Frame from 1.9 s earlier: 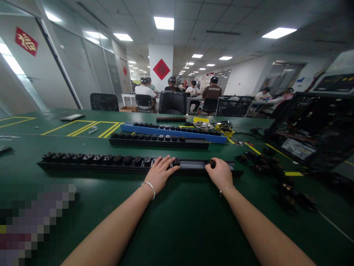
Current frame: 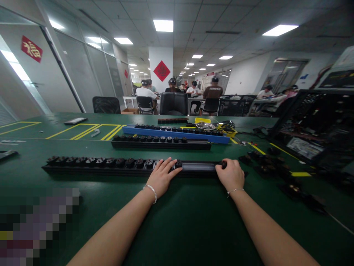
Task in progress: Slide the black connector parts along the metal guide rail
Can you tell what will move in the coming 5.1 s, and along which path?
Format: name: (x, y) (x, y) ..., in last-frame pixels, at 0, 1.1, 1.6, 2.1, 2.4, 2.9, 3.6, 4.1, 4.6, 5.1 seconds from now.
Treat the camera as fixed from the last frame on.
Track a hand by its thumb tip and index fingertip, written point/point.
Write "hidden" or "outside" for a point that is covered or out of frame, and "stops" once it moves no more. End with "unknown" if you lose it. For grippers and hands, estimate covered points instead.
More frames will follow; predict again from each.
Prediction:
black connector part: (223, 164) (227, 164) (230, 164) (233, 164) (236, 164) (239, 164) (244, 164) (247, 164) (249, 165) (269, 170)
right hand: (221, 165)/(223, 161) (224, 165)/(226, 162) (227, 165)/(229, 161) (229, 165)/(232, 162) (232, 164)/(235, 162) (234, 164)/(237, 162) (240, 164)/(242, 162) (242, 164)/(245, 162) (244, 165)/(247, 162) (261, 169)/(267, 169)

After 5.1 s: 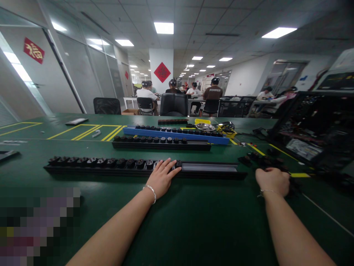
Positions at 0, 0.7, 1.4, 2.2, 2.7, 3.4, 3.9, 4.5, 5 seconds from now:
black connector part: (179, 164) (179, 164) (181, 165) (185, 165) (188, 165) (193, 165) (195, 165) (197, 165) (199, 165)
left hand: (170, 176)/(180, 168) (169, 171)/(171, 162) (169, 170)/(171, 162) unknown
right hand: (260, 170)/(266, 170) (219, 164)/(220, 167) (178, 167)/(181, 163) (183, 166)/(185, 163) (186, 166)/(188, 164) (191, 166)/(192, 164) (193, 166)/(194, 164) (195, 166)/(196, 164) (197, 166)/(198, 164)

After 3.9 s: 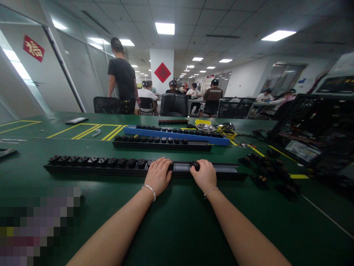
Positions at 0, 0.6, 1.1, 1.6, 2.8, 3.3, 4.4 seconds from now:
black connector part: (196, 166) (198, 165) (200, 166) (203, 166) (207, 166) (209, 166) (215, 166)
right hand: (194, 166)/(195, 164) (196, 166)/(197, 165) (198, 166)/(199, 164) (200, 166)/(202, 165) (205, 166)/(207, 164) (206, 167)/(207, 165) (212, 166)/(214, 164)

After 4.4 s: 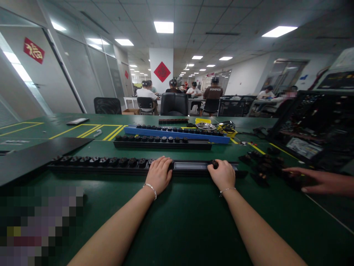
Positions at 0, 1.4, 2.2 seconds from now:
black connector part: (215, 164) (222, 164) (225, 164)
right hand: (212, 164)/(214, 162) (218, 164)/(220, 162) (222, 164)/(225, 162)

